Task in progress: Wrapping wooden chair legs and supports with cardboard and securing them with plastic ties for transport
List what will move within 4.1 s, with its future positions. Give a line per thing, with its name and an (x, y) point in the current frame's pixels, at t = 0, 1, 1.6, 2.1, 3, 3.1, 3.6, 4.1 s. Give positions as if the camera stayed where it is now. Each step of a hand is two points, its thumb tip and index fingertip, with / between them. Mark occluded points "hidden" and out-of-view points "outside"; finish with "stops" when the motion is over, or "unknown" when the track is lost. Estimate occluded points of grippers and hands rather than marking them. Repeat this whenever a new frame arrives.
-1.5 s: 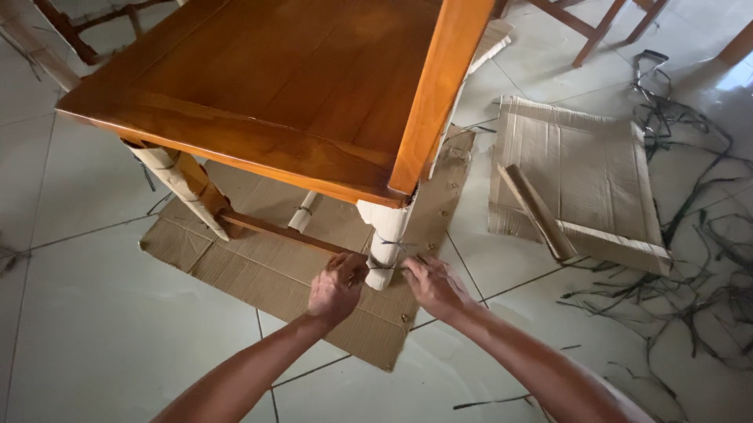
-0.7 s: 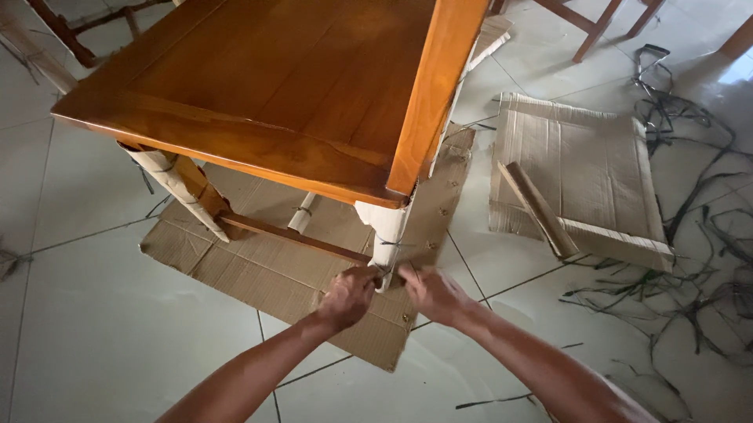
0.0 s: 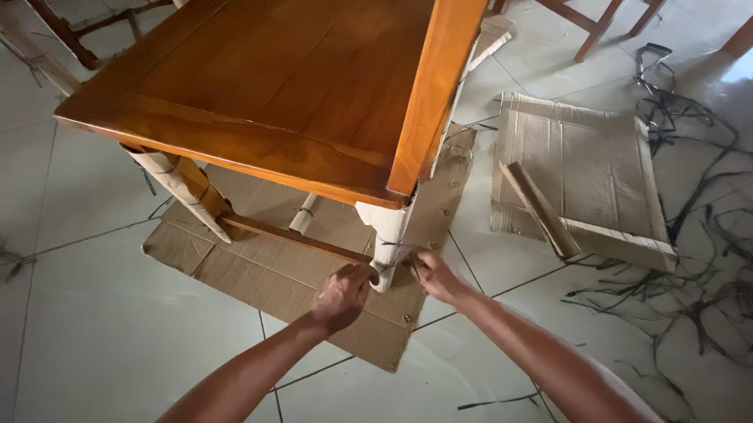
left hand: (366, 282)/(375, 284) (375, 279)/(377, 277) (384, 274)/(380, 271) (383, 275)/(380, 274) stops
right hand: (411, 263)/(406, 270) (384, 273)/(384, 274) (389, 275)/(387, 277) stops

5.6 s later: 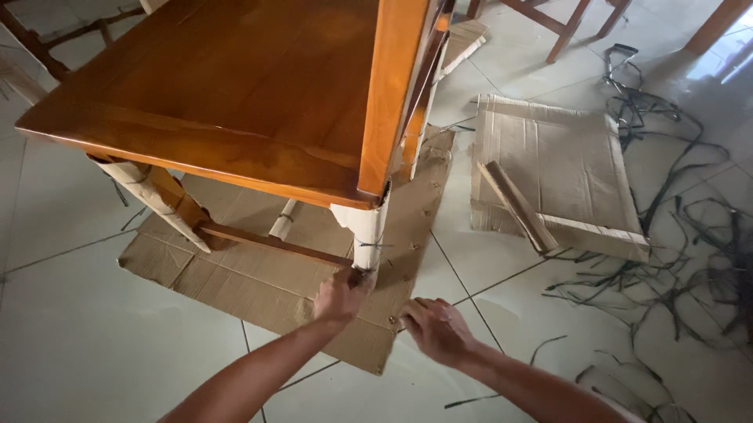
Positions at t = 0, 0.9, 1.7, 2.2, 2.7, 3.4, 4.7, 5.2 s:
short black plastic tie: (540, 345) (541, 353) (479, 320) (443, 322) (430, 317) (402, 315) (362, 284) (377, 281)
left hand: (373, 277)/(360, 280) (400, 334)/(397, 334) (426, 336)/(432, 322) (412, 325)/(408, 334) (403, 328)/(398, 330) (369, 314)/(368, 316) (351, 278)/(344, 282) (355, 292)/(360, 289)
right hand: (404, 316)/(408, 320) (533, 363)/(528, 362) (483, 330)/(486, 331) (460, 332)/(464, 327) (450, 321)/(440, 309) (430, 317)/(436, 321) (393, 273)/(404, 284) (420, 285)/(426, 297)

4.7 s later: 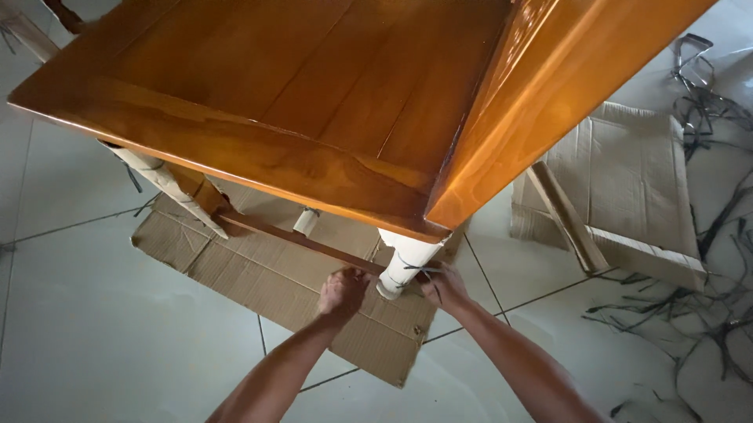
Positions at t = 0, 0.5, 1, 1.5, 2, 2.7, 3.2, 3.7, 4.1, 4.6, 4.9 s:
short black plastic tie: (389, 293) (410, 291) (404, 296) (396, 314) (397, 317) (397, 304) (397, 310) (397, 305) stops
left hand: (371, 276)/(363, 278) (377, 294)/(381, 290) (386, 297)/(388, 295) (394, 316)/(397, 313) (397, 316)/(398, 316) (398, 323)/(402, 316) (392, 317)/(393, 315) (393, 321)/(394, 319) (391, 311)/(390, 306) (381, 296)/(388, 296) (384, 300)/(393, 303)
right hand: (420, 277)/(430, 289) (451, 296)/(457, 311) (446, 321)/(449, 328) (406, 336)/(399, 324) (405, 343)/(394, 331) (398, 305)/(400, 299) (405, 320)/(403, 311) (406, 321)/(403, 307) (407, 319)/(403, 310) (403, 314)/(402, 306) (408, 319)/(405, 308)

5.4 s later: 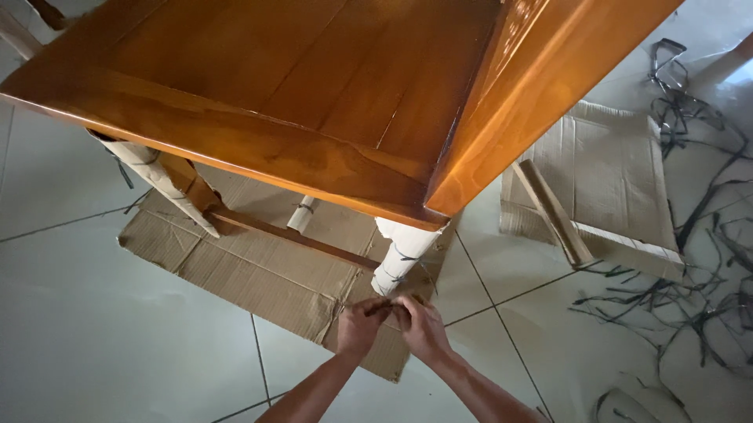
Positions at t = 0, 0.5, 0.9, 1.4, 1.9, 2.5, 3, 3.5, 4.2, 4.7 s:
short black plastic tie: (391, 302) (386, 295) (387, 290) stops
left hand: (387, 311)/(388, 300) (373, 300)/(372, 294) (370, 296)/(372, 294) (368, 300)/(371, 297) (372, 300)/(375, 299) (386, 307)/(387, 304) (382, 297)/(386, 298) stops
right hand: (398, 311)/(396, 302) (402, 307)/(403, 295) (410, 292)/(403, 277) (412, 283)/(413, 268) (421, 290)/(419, 269) (402, 304)/(392, 293) (394, 300)/(392, 290) stops

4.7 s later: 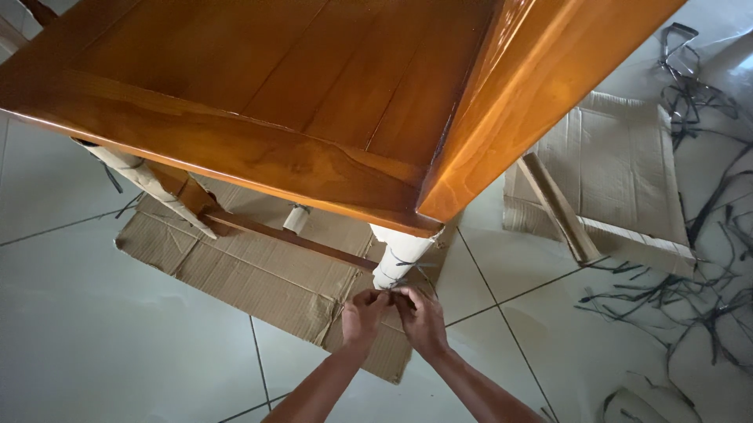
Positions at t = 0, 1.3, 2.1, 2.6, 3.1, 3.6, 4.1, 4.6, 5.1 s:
varnished wooden chair: (298, 78) (298, 78) (298, 78) (298, 78) (298, 78) (298, 78) (293, 37) (294, 25) (301, 27)
large flat cardboard sheet: (296, 260) (296, 260) (296, 260) (296, 260) (296, 260) (296, 260) (296, 260) (287, 240) (311, 232)
short black plastic tie: (391, 291) (390, 296) (398, 290) (400, 290) (417, 234) stops
left hand: (384, 297)/(387, 301) (387, 309)/(386, 299) (382, 298)/(379, 292) (382, 295)/(378, 293) (364, 296)/(365, 293) (226, 237)/(229, 229) (47, 52)/(4, 80) (43, 56)/(49, 56) (78, 107)/(81, 114)
right hand: (395, 301)/(393, 293) (397, 301)/(391, 301) (414, 302)/(414, 292) (425, 303)/(424, 289) (410, 333)/(408, 329) (455, 234)/(468, 211) (403, 153)/(429, 118) (429, 124)/(426, 89) (459, 63)/(484, 38)

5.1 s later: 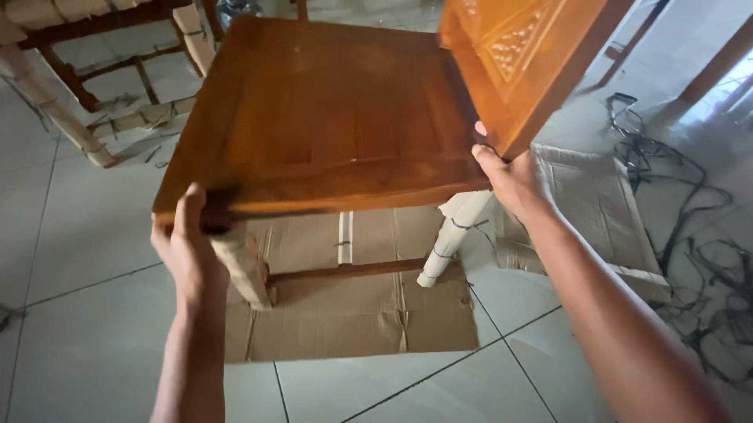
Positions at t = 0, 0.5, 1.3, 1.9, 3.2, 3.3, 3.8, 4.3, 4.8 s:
varnished wooden chair: (347, 123) (347, 127) (337, 135) stops
folded narrow cardboard sleeve: (550, 244) (550, 244) (550, 244) (550, 244) (528, 259) (518, 267) (502, 333) (455, 373) (380, 302)
left hand: (197, 189)/(190, 195) (214, 217)/(220, 217) (318, 277)/(312, 261) (485, 332)/(480, 326) (431, 382)/(452, 356) (424, 383)/(449, 355) (449, 362)/(477, 327) (440, 376)/(439, 360) (367, 304)/(367, 305)
right hand: (471, 144)/(483, 126) (475, 146)/(481, 136) (505, 194)/(501, 163) (599, 277)/(595, 267) (544, 304)/(547, 299) (537, 316)/(540, 312) (552, 382)/(535, 386) (533, 409)/(516, 415) (448, 312)/(444, 294)

